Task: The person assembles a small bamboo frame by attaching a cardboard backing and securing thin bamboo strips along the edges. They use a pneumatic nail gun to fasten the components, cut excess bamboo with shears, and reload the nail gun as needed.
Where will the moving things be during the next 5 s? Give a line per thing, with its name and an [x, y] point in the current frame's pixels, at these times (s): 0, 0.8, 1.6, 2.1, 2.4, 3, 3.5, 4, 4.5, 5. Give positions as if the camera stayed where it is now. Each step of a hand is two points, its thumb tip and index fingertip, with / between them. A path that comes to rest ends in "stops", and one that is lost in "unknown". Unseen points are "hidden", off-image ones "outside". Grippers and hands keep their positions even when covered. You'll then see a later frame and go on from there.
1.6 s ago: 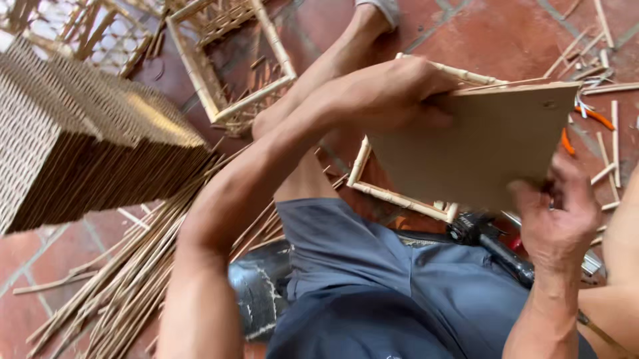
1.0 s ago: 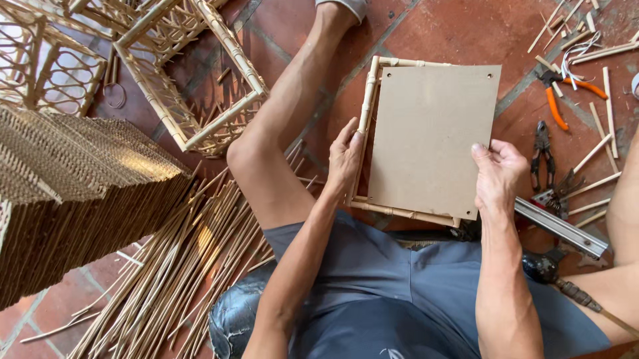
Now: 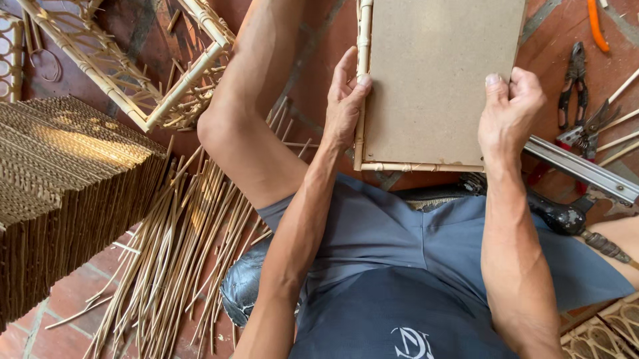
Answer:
brown cardboard backing: [439, 75] [417, 121] [392, 162] [390, 171] [381, 192] [370, 207] [351, 215] [361, 190] [402, 178] [391, 215]
rectangular woven bamboo frame: [437, 78] [418, 121] [390, 161] [390, 171] [381, 191] [371, 207] [352, 213] [362, 187] [402, 177] [391, 215]
left hand: [371, 80]/[355, 50] [365, 129]/[348, 93] [343, 171]/[327, 136] [347, 173]/[327, 141] [339, 202]/[324, 156] [326, 221]/[316, 178] [312, 229]/[301, 192] [322, 197]/[316, 177] [358, 180]/[349, 167] [350, 169]/[351, 161]
right hand: [494, 78]/[499, 73] [467, 138]/[476, 126] [442, 182]/[455, 155] [437, 186]/[457, 159] [425, 216]/[441, 179] [408, 230]/[426, 206] [321, 204]/[317, 184] [336, 183]/[333, 161] [372, 163]/[375, 143] [383, 209]/[380, 216]

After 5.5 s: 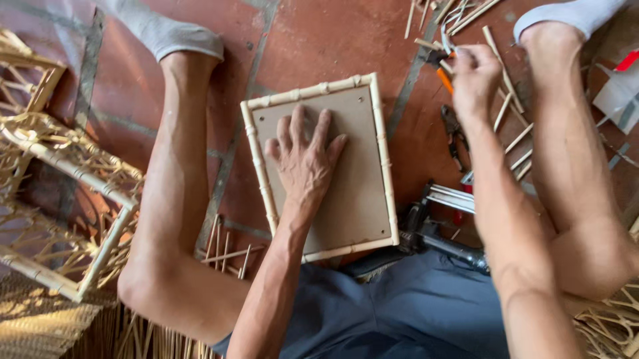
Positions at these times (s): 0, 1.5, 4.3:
brown cardboard backing: [323, 172] [317, 98] [312, 113]
rectangular woven bamboo frame: [321, 170] [317, 98] [311, 114]
thin bamboo strip: hidden [345, 19] [297, 46]
silver metal scissors: [454, 22] [355, 43] hidden
left hand: [342, 142]/[325, 116] [336, 65]/[303, 30] [329, 74]/[294, 43]
right hand: [459, 47]/[455, 49] [372, 15]/[372, 16] [338, 33]/[335, 36]

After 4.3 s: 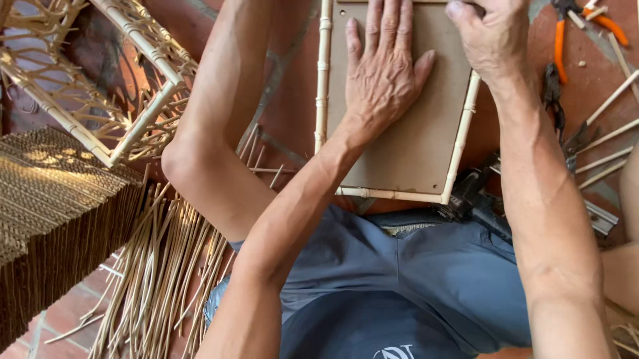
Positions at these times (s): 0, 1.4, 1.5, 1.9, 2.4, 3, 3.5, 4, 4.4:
brown cardboard backing: [399, 98] [387, 87] [389, 81] [395, 75] [397, 70] [400, 67] [394, 55] [386, 55] [386, 64]
rectangular woven bamboo frame: [397, 98] [385, 85] [388, 79] [395, 72] [398, 67] [400, 64] [394, 53] [386, 52] [386, 61]
black pneumatic nail gun: [494, 204] [544, 198] [565, 183] [524, 38] [514, 36] [499, 26] [448, 21] [421, 19] [502, 124]
thin bamboo strip: [404, 2] outside outside outside outside outside outside outside outside
left hand: [431, 50]/outside [424, 35]/outside [425, 30]/outside [433, 17]/outside [424, 13]/outside [399, 16]/outside [368, 6]/outside [359, 12]/outside [343, 10]/outside
right hand: outside/[458, 1] [518, 207]/[538, 187] [537, 192]/[562, 166] [492, 71]/[511, 37] [480, 67]/[498, 27] [468, 58]/[484, 22] [433, 44]/[439, 24] [404, 32]/[408, 17] [464, 136]/[480, 86]

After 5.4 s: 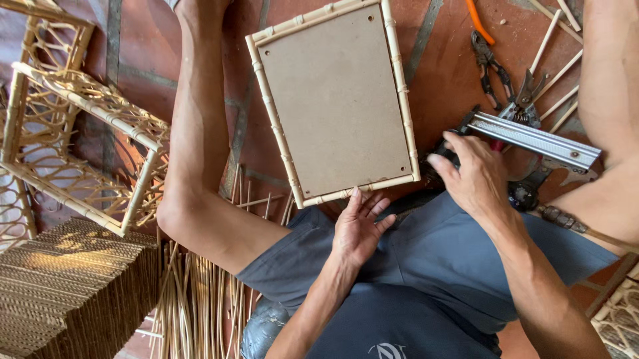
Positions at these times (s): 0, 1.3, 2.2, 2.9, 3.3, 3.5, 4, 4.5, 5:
brown cardboard backing: [334, 105] [334, 132] [340, 126] [333, 124] [338, 140] [339, 142] [340, 146] [341, 139] [340, 140]
rectangular woven bamboo frame: [334, 103] [340, 121] [339, 124] [333, 124] [338, 138] [337, 141] [338, 144] [341, 137] [339, 138]
black pneumatic nail gun: [514, 165] [514, 165] [514, 165] [514, 165] [514, 165] [514, 165] [539, 149] [425, 89] [415, 95]
thin bamboo strip: [318, 23] [412, 179] [372, 215] stops
thin bamboo strip: hidden hidden outside [300, 47] [311, 64] [314, 65] [314, 67] [314, 60] [312, 62]
left hand: [356, 192]/[372, 188] [250, 129]/[248, 122] [320, 88]/[316, 65] [316, 76]/[297, 46] [318, 90]/[299, 62] [321, 91]/[301, 62] [323, 95]/[312, 64] [324, 89]/[312, 55] [326, 93]/[312, 58]
right hand: [430, 163]/[447, 133] [305, 256]/[292, 225] outside [317, 41]/[319, 43] [388, 40]/[383, 33] [465, 150]/[482, 121] [493, 164]/[520, 140] [402, 109]/[402, 86] [390, 118]/[390, 92]

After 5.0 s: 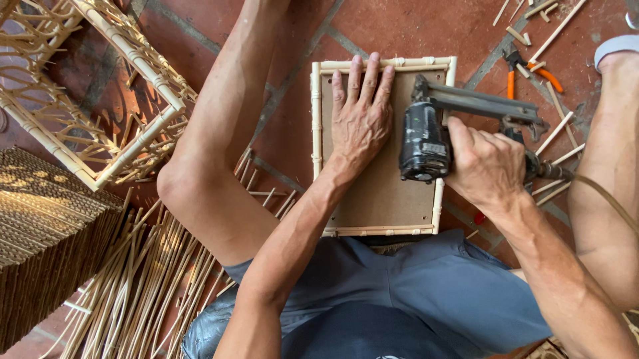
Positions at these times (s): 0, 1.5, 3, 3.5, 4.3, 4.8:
brown cardboard backing: [382, 150] [374, 149] [380, 164] [385, 203] [428, 263] [487, 289]
rectangular woven bamboo frame: [382, 148] [374, 147] [380, 161] [386, 197] [432, 263] [490, 289]
black pneumatic nail gun: [461, 132] [362, 123] [505, 253] [594, 357] stops
thin bamboo strip: [379, 228] [379, 228] [379, 238] [376, 273] [394, 339] outside
thin bamboo strip: [384, 69] [381, 68] [381, 87] [394, 132] [453, 162] [532, 186]
left hand: [384, 101]/[388, 65] [326, 86]/[324, 62] [329, 156]/[323, 144] [328, 201]/[327, 178] [350, 219]/[360, 203] [382, 223]/[394, 211]
right hand: [441, 145]/[452, 123] [388, 143]/[391, 127] [476, 232]/[496, 212] [463, 228]/[473, 213] [503, 321]/[533, 304] outside/[584, 356]

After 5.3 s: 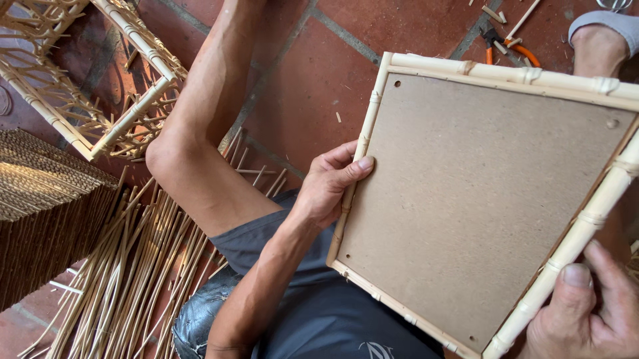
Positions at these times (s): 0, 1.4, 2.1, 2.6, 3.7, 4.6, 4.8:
brown cardboard backing: [469, 199] [489, 176] [377, 104] [368, 89] [364, 117] stops
rectangular woven bamboo frame: [471, 199] [489, 176] [377, 102] [371, 89] [364, 117] stops
thin bamboo strip: [404, 309] [418, 298] [281, 107] [284, 95] [285, 125] stops
thin bamboo strip: [509, 87] [511, 58] [452, 113] [438, 82] [441, 123] stops
left hand: [369, 159]/[377, 146] [389, 143]/[393, 125] [394, 37]/[396, 32] [292, 28]/[291, 19] [209, 222]/[203, 219] [202, 237]/[198, 229] [227, 235]/[221, 231]
right hand: [571, 273]/[572, 253] [587, 254]/[597, 236] [373, 180]/[361, 162] [392, 168]/[383, 156] [392, 182]/[391, 171] [371, 216]/[369, 204] [366, 226]/[366, 214]

